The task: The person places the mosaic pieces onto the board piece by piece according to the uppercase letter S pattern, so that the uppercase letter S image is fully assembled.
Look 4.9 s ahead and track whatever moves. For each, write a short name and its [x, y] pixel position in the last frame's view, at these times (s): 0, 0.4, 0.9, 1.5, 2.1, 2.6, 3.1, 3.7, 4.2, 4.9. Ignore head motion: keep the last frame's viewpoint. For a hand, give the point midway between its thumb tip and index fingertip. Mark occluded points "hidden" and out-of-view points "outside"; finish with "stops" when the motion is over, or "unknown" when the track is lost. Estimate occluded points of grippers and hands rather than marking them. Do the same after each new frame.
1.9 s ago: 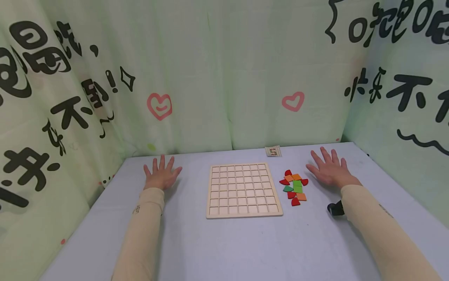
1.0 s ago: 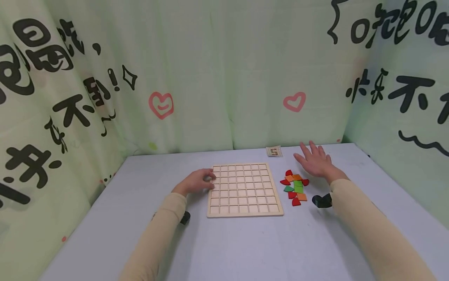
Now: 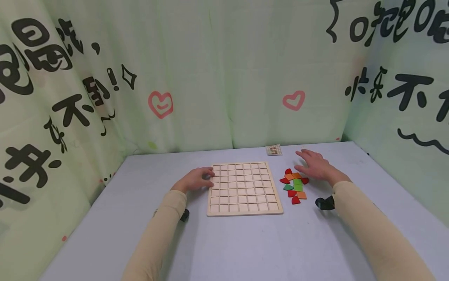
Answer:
red quarter-circle mosaic piece: [288, 172] [288, 172] [288, 172] [286, 171] [284, 170] [283, 170] [275, 167] [247, 168] [234, 171] [231, 173]
right hand: [300, 161] [297, 169] [291, 171] [289, 170] [286, 170] [288, 169] [280, 165] [253, 168] [240, 170] [237, 171]

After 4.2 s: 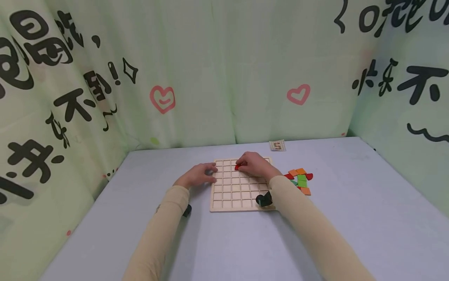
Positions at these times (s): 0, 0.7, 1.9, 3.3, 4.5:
right hand: [243, 166] [241, 167] [241, 167] [283, 159] [302, 169]

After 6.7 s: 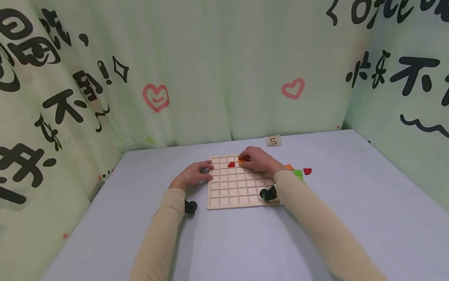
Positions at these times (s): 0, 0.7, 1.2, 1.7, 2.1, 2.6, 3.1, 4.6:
right hand: [246, 161] [243, 162] [243, 162] [243, 162] [244, 161] [261, 159] [285, 161] [303, 164]

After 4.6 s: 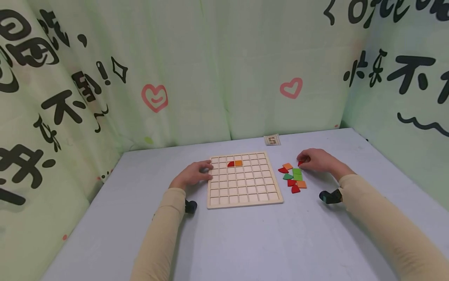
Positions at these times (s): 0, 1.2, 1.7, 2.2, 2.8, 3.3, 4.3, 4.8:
red quarter-circle mosaic piece: [300, 163] [276, 153] [256, 157] [247, 160] stops
right hand: [302, 163] [278, 156] [260, 158] [251, 160] [250, 161] [249, 161] [258, 160] [283, 158]

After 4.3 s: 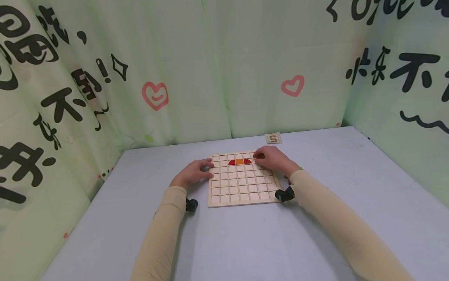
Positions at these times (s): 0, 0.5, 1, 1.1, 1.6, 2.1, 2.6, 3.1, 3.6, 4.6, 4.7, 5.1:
light green square mosaic piece: [298, 170] [298, 170] [298, 170] [298, 170] [296, 169] [293, 170] [291, 168] [294, 161] [293, 160] [255, 156] [252, 158] [242, 163]
right hand: [259, 158] [284, 157] [299, 164] [300, 167] [301, 168] [298, 169] [295, 168] [297, 160] [294, 159] [257, 158] [254, 161] [245, 164]

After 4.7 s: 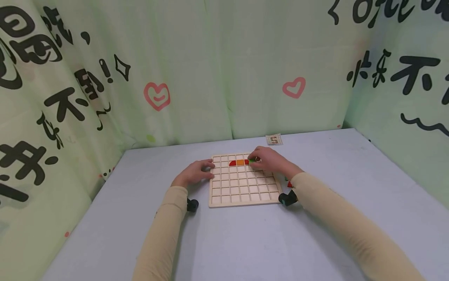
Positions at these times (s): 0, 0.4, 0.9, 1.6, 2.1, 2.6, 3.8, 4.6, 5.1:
light green square mosaic piece: [253, 159] [242, 164] [236, 166] [232, 168] stops
right hand: [255, 162] [246, 165] [239, 166] [236, 169] [236, 168] [238, 166] [289, 175] [290, 174] [292, 172]

